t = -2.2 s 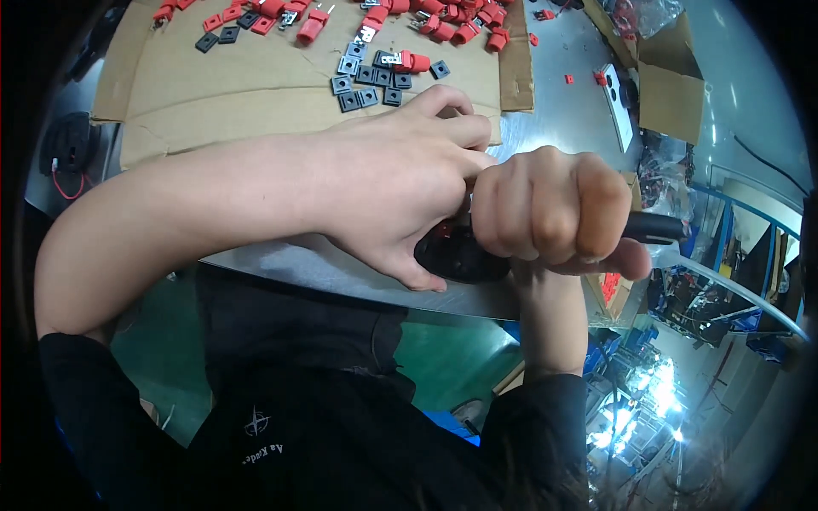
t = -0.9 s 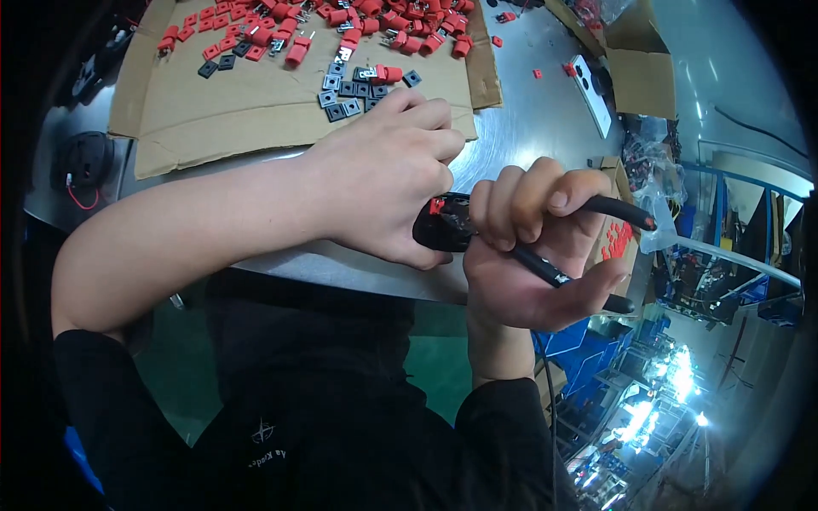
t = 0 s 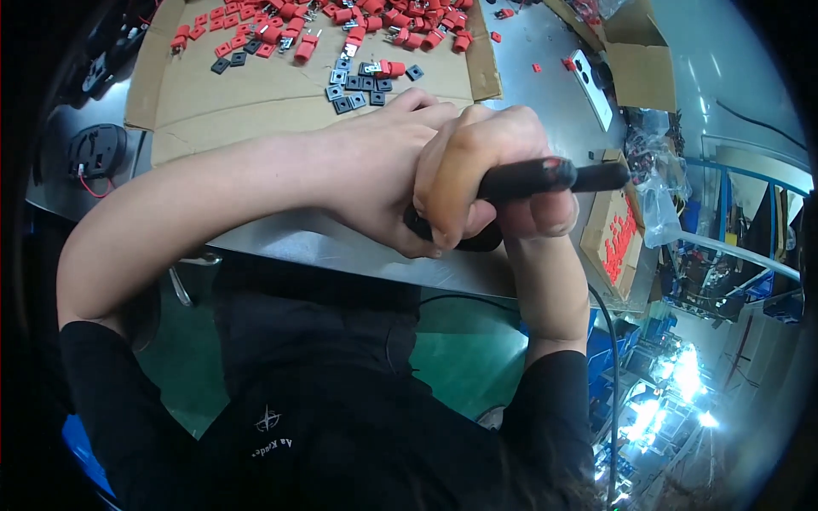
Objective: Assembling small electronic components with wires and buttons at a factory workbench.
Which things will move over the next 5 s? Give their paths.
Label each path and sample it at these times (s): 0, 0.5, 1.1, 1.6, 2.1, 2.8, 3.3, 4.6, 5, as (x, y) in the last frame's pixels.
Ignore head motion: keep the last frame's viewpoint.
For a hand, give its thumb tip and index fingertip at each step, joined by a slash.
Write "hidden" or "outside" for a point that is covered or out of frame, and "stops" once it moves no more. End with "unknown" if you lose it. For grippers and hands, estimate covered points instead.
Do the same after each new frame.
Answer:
black-handled pliers: (524, 183) (492, 204) (586, 211) (560, 212) (593, 198) (555, 242) (574, 200) (564, 195) (565, 252)
black oval fan housing: (458, 233) (458, 231) (437, 202) (436, 205) (458, 205) (432, 208) (443, 211) (432, 225) (424, 219)
left hand: (439, 247)/(473, 189) (417, 244)/(462, 189) (430, 221)/(436, 168) (429, 224)/(442, 171) (435, 229)/(427, 177) (425, 232)/(431, 180) (429, 230)/(426, 184) (437, 236)/(421, 188) (435, 241)/(412, 188)
right hand: (571, 207)/(448, 231) (521, 255)/(414, 266) (644, 280)/(540, 162) (624, 304)/(522, 181) (684, 256)/(600, 166) (614, 295)/(509, 201) (671, 263)/(568, 169) (593, 176)/(533, 192) (573, 263)/(518, 225)

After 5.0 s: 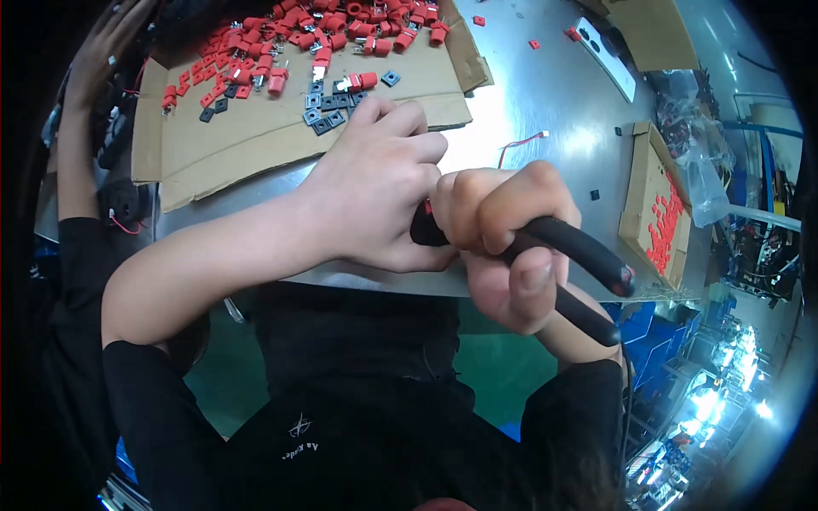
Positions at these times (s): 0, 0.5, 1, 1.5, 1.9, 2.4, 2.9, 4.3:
black-handled pliers: (543, 255) (547, 188) (614, 139) (573, 93) (563, 90) (554, 91) (548, 100) (286, 333)
black oval fan housing: (428, 226) (441, 222) (460, 192) hidden hidden hidden hidden hidden
left hand: (442, 247)/(412, 195) (442, 249)/(406, 194) (444, 226)/(407, 164) unknown
right hand: (542, 272)/(493, 227) (623, 185)/(522, 171) (699, 144)/(646, 121) (625, 74)/(590, 62) (613, 69)/(580, 57) (612, 73)/(576, 63) (598, 68)/(559, 56) (284, 299)/(281, 256)

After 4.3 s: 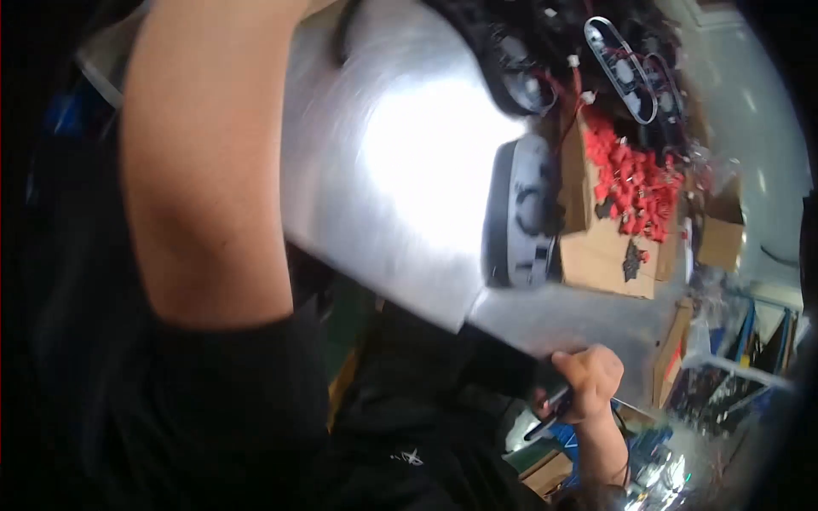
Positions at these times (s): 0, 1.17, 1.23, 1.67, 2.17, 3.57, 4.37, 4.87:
black-handled pliers: (552, 409) hidden hidden hidden (593, 249) (562, 430) (686, 274) (678, 385)
black oval fan housing: hidden hidden hidden hidden hidden (583, 420) (719, 240) (693, 375)
left hand: outside outside outside outside (433, 251)/(429, 237) (526, 420)/(551, 358) (589, 107)/(582, 97) (607, 243)/(620, 218)
right hand: (522, 382)/(546, 350) (594, 307)/(627, 277) (599, 292)/(631, 263) (592, 247)/(618, 219) (572, 238)/(598, 211) (532, 407)/(610, 375) (679, 254)/(708, 242) (675, 380)/(681, 376)

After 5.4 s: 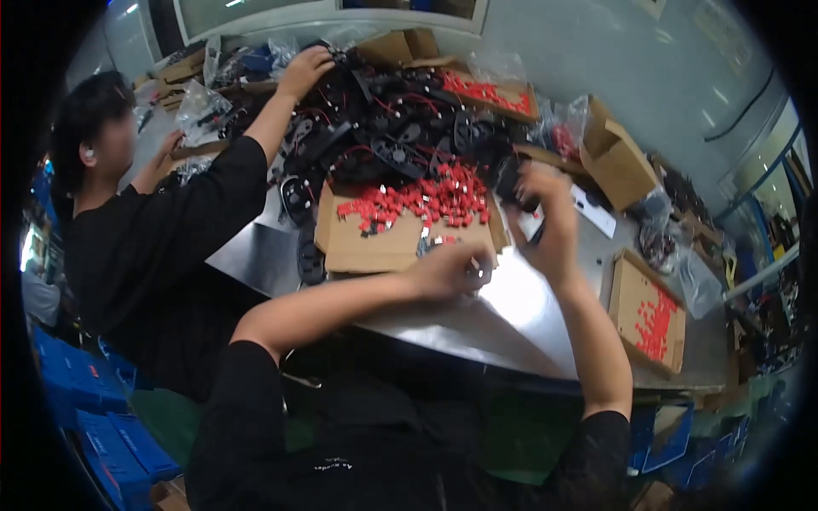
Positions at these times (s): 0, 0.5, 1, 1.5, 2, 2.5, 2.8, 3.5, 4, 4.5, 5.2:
black-handled pliers: (534, 224) (517, 309) (518, 319) (513, 325) (515, 326) (520, 323) (534, 321) (564, 257) stops
black oval fan housing: (511, 181) (480, 283) (487, 294) (491, 294) (491, 293) (493, 290) (498, 297) (511, 289) (506, 289) (496, 287) (488, 288)
red socket connector with metal pins: (474, 270) (475, 279) (477, 288) (479, 285) (479, 285) (484, 285) hidden hidden hidden hidden hidden
left hand: (486, 278)/(485, 269) (467, 290)/(473, 256) (462, 300)/(483, 266) (464, 309)/(486, 268) (472, 295)/(476, 254) (472, 288)/(482, 268) (485, 313)/(493, 277) (499, 305)/(500, 277) (495, 304)/(497, 279) (478, 303)/(484, 273) (479, 304)/(486, 272)
right hand: (528, 207)/(537, 186) (504, 302)/(496, 272) (511, 313)/(495, 286) (511, 323)/(494, 291) (511, 317)/(495, 290) (515, 315)/(496, 287) (517, 323)/(502, 291) (480, 222)/(460, 192) (410, 215)/(395, 207) (561, 306)/(568, 297) (504, 282)/(498, 271)

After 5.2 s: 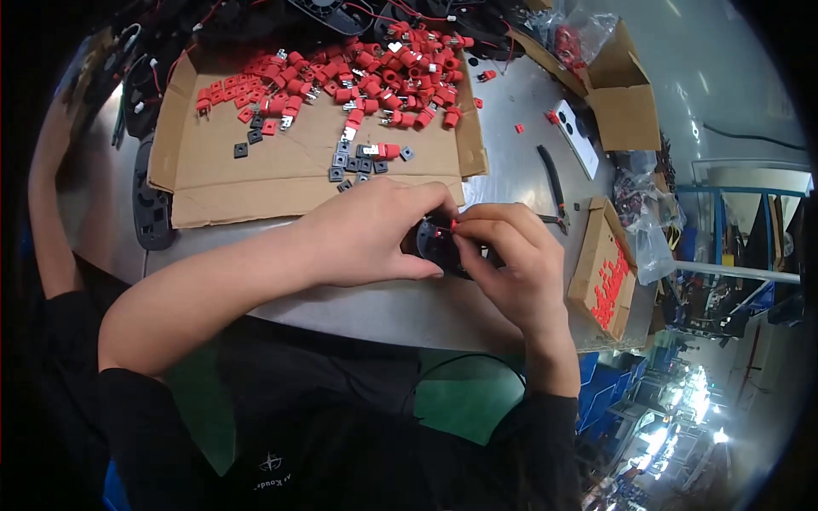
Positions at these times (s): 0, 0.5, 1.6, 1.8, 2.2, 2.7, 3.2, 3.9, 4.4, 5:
black-handled pliers: (557, 204) (557, 204) (557, 204) (539, 191) (566, 240) (537, 253) (516, 232) (561, 233) (525, 251) (545, 273)
black oval fan housing: (446, 248) (440, 250) (461, 251) (461, 248) (460, 249) (467, 250) (463, 246) (457, 259) (429, 282) (454, 276)
left hand: (430, 274)/(445, 220) (433, 275)/(444, 219) (437, 272)/(443, 222) (435, 268)/(441, 218) (438, 274)/(437, 228) (439, 269)/(445, 224) (442, 269)/(437, 224) (435, 272)/(438, 235) (424, 296)/(448, 262) (434, 293)/(443, 245)
right hand: (471, 242)/(471, 231) (461, 249)/(461, 236) (517, 229)/(554, 165) (521, 187)/(559, 159) (692, 274)/(642, 176) (642, 303)/(570, 214) (626, 268)/(538, 167) (632, 239)/(543, 245) (607, 278)/(511, 286) (620, 301)/(549, 257)

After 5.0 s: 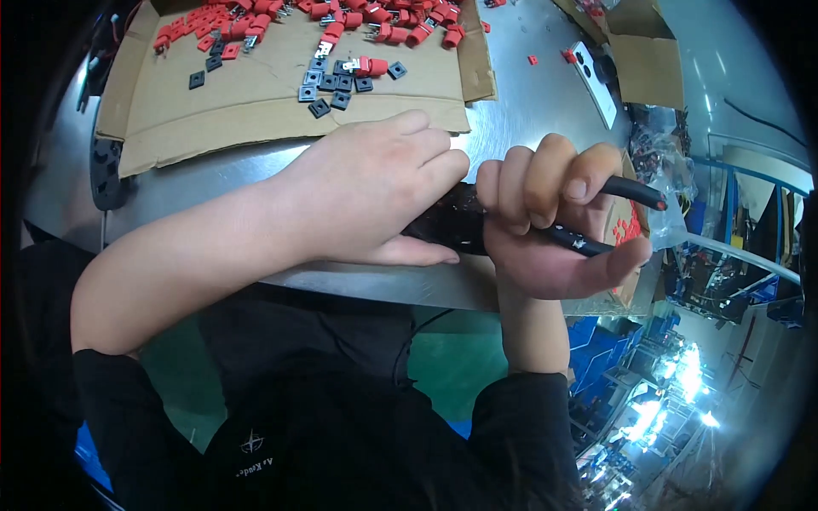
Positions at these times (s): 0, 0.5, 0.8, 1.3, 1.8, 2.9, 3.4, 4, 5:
black-handled pliers: (575, 220) (564, 236) (555, 239) (526, 159) (565, 196) (549, 195) (539, 176) (557, 220) (600, 214)
black oval fan housing: (454, 221) (446, 210) (438, 214) (448, 206) (426, 219) (424, 200) (442, 187) (451, 191) (433, 225)
small red square plate: hidden hidden hidden hidden hidden (457, 175) (455, 193) hidden hidden
left hand: (429, 241)/(441, 181) (438, 236)/(426, 170) (432, 244)/(394, 181) (441, 230)/(396, 200) (438, 234)/(389, 192) (468, 163)/(458, 168) (446, 221)/(465, 146) (421, 218)/(448, 147) (407, 230)/(417, 188)
right hand: (668, 268)/(582, 199) (670, 330)/(569, 209) (637, 370)/(549, 216) (661, 128)/(521, 111) (669, 234)/(510, 224) (486, 198)/(497, 179) (518, 171)/(522, 139) (680, 363)/(574, 169) (659, 199)/(559, 263)

